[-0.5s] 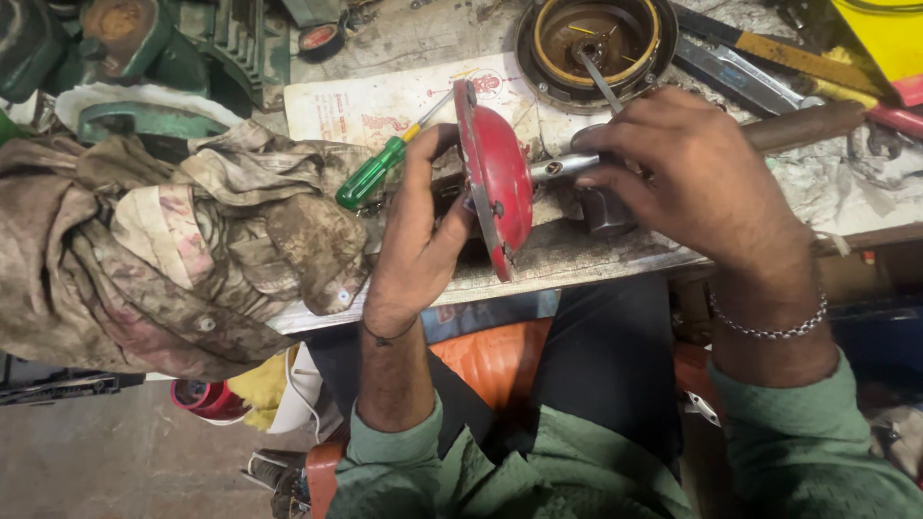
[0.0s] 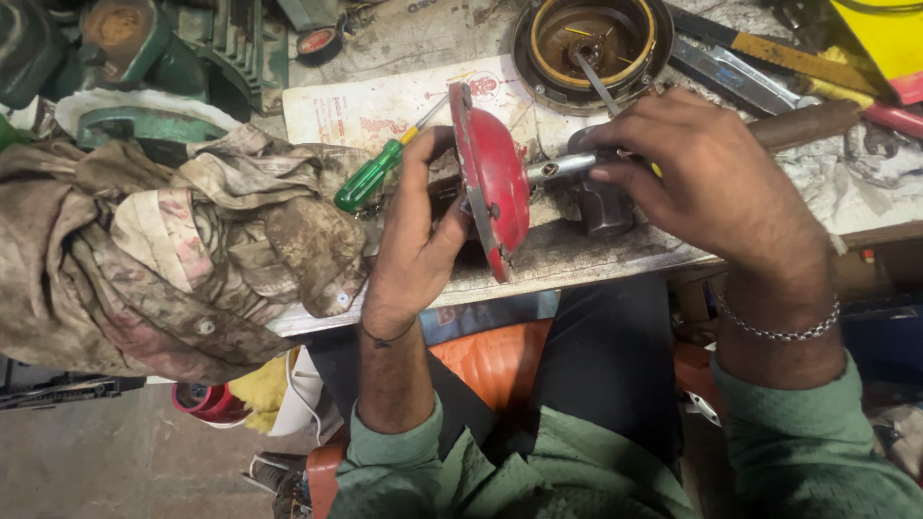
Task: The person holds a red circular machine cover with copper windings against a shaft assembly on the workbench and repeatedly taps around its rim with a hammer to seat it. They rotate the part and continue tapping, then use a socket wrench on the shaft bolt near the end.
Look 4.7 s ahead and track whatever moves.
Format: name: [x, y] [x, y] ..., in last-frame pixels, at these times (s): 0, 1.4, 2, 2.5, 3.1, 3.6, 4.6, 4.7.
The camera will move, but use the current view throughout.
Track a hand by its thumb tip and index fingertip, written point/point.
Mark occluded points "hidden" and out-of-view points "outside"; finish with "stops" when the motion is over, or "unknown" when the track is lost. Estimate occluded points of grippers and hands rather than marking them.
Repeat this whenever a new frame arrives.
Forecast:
left hand: [474, 193]/[447, 128] [490, 246]/[436, 130] [492, 257]/[445, 134] [491, 259]/[432, 132] [495, 256]/[440, 133] [495, 256]/[440, 132] [494, 251]/[469, 152] [497, 257]/[469, 149]
right hand: [597, 179]/[592, 145] [598, 167]/[606, 128] [589, 171]/[601, 141] [598, 173]/[595, 139] [589, 164]/[587, 141] [586, 168]/[600, 142] [583, 178]/[592, 151] [582, 176]/[593, 153]

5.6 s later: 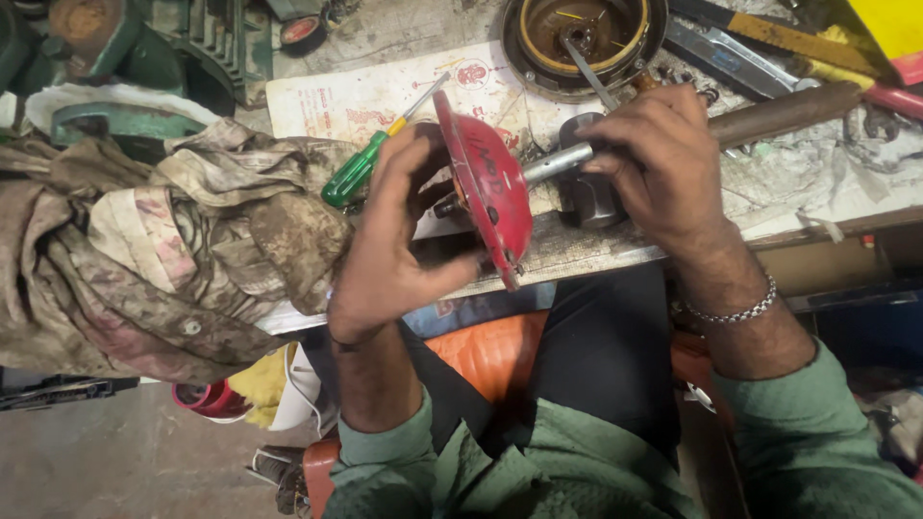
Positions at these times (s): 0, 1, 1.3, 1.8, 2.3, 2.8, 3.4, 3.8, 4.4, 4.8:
red motor cover with copper windings and shaft: [486, 187] [490, 181] [495, 176] [522, 175] [525, 169] [527, 171] [527, 169] [529, 176] [521, 175] [521, 176]
flat metal file: [597, 85] [597, 85] [597, 85] [597, 85] [597, 88] [612, 146] [602, 145] [604, 142] [609, 141] [612, 144]
left hand: [483, 260]/[440, 137] [483, 245]/[464, 150] [483, 248]/[471, 138] [506, 250]/[505, 126] [505, 250]/[507, 126] [522, 244]/[499, 133] [547, 233]/[494, 129] [546, 239]/[525, 157] [529, 235]/[517, 162] [535, 224]/[514, 163]
right hand: [579, 161]/[593, 135] [588, 162]/[600, 141] [581, 170]/[588, 136] [599, 169]/[595, 147] [622, 155]/[626, 113] [639, 202]/[634, 143] [634, 203]/[625, 160] [628, 216]/[623, 169] [615, 230]/[620, 173] [622, 227]/[621, 171]

